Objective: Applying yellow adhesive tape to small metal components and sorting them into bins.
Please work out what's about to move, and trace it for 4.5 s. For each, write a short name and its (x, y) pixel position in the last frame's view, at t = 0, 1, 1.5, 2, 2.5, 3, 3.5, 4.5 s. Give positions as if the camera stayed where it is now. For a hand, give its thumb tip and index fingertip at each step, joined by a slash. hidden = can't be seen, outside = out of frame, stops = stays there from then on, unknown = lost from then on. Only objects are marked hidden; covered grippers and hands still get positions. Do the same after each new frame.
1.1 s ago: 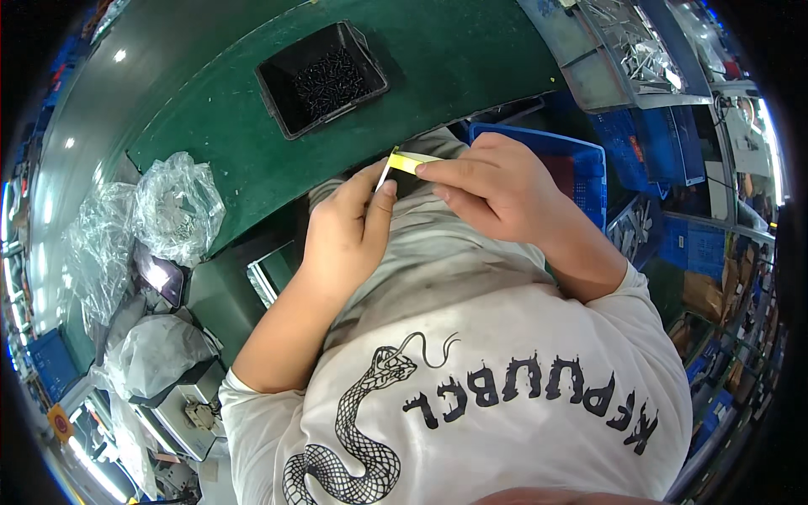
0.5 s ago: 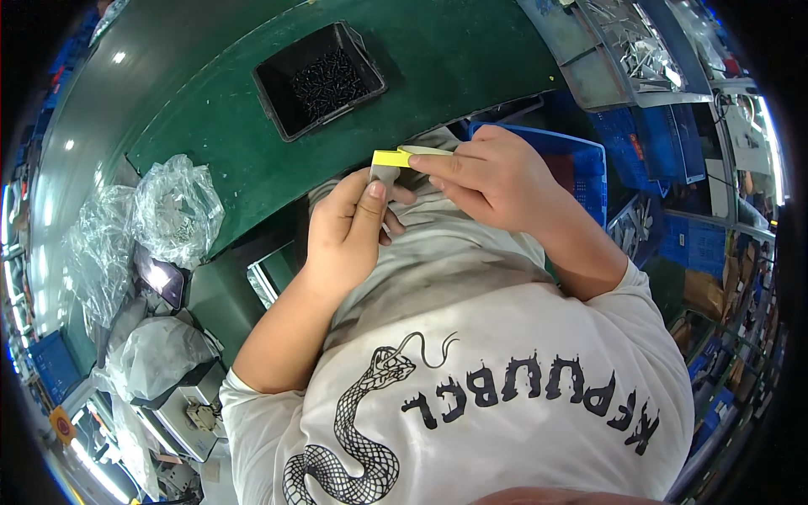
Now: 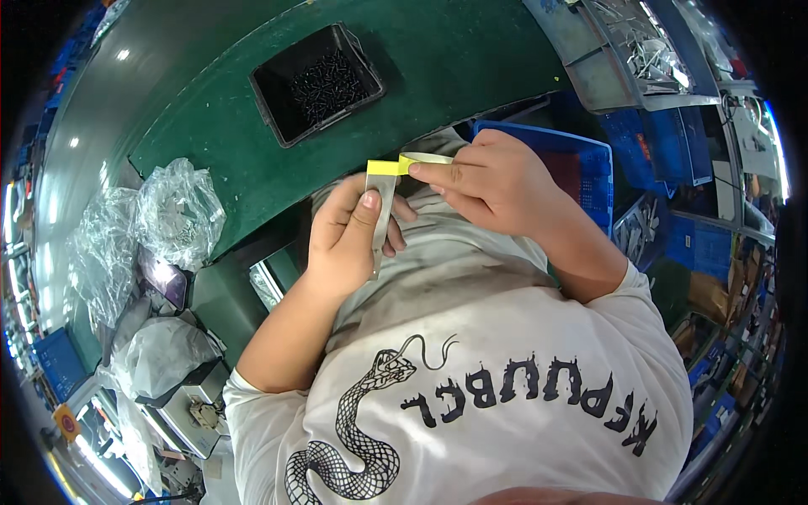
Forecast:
yellow tape roll: (431, 159) (393, 40) (405, 44) (429, 49) (429, 49) (429, 49) (429, 49) (428, 60)
flat metal strip with holes: (380, 215) (376, 122) (365, 121) (361, 211) (524, 172) hidden hidden hidden
flat metal strip with holes: hidden hidden hidden hidden hidden outside (595, 3) (367, 183)
left hand: (370, 190)/(396, 177) (345, 50)/(352, 74) (338, 52)/(340, 73) (331, 131)/(344, 165) (438, 226)/(439, 148) (405, 210)/(402, 160) (416, 216)/(421, 182) (368, 158)/(378, 162)
right hand: (442, 191)/(414, 171) (392, 61)/(373, 56) (399, 79)/(384, 72) (406, 250)/(385, 212) (516, 208)/(520, 195) (625, 24)/(628, 13) (620, 31)/(623, 26) (429, 90)/(431, 81)

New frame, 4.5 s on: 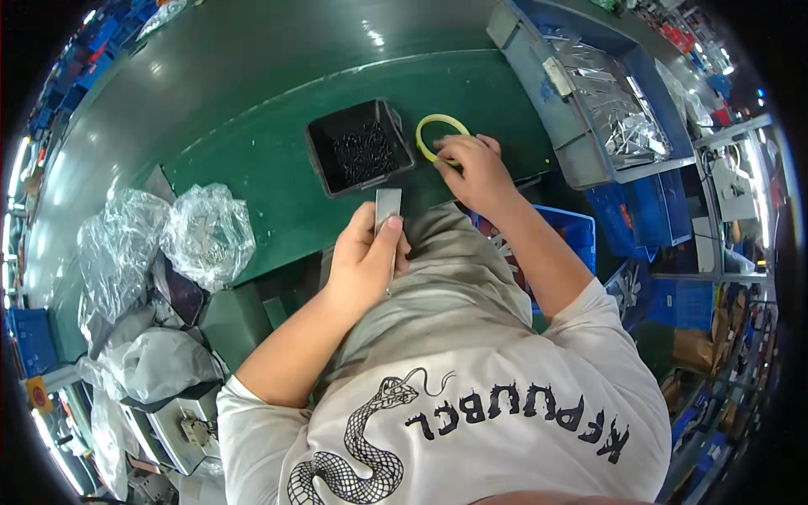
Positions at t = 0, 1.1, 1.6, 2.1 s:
yellow tape roll: (443, 139) (455, 226) (452, 230) (418, 243)
flat metal strip with holes: (388, 237) (407, 255) (394, 258) (386, 265)
left hand: (392, 217)/(398, 221) (421, 246)/(416, 259) (417, 241)/(416, 233) (401, 232)/(403, 245)
right hand: (441, 165)/(444, 157) (468, 258)/(469, 241) (473, 260)/(469, 250) (442, 286)/(428, 281)

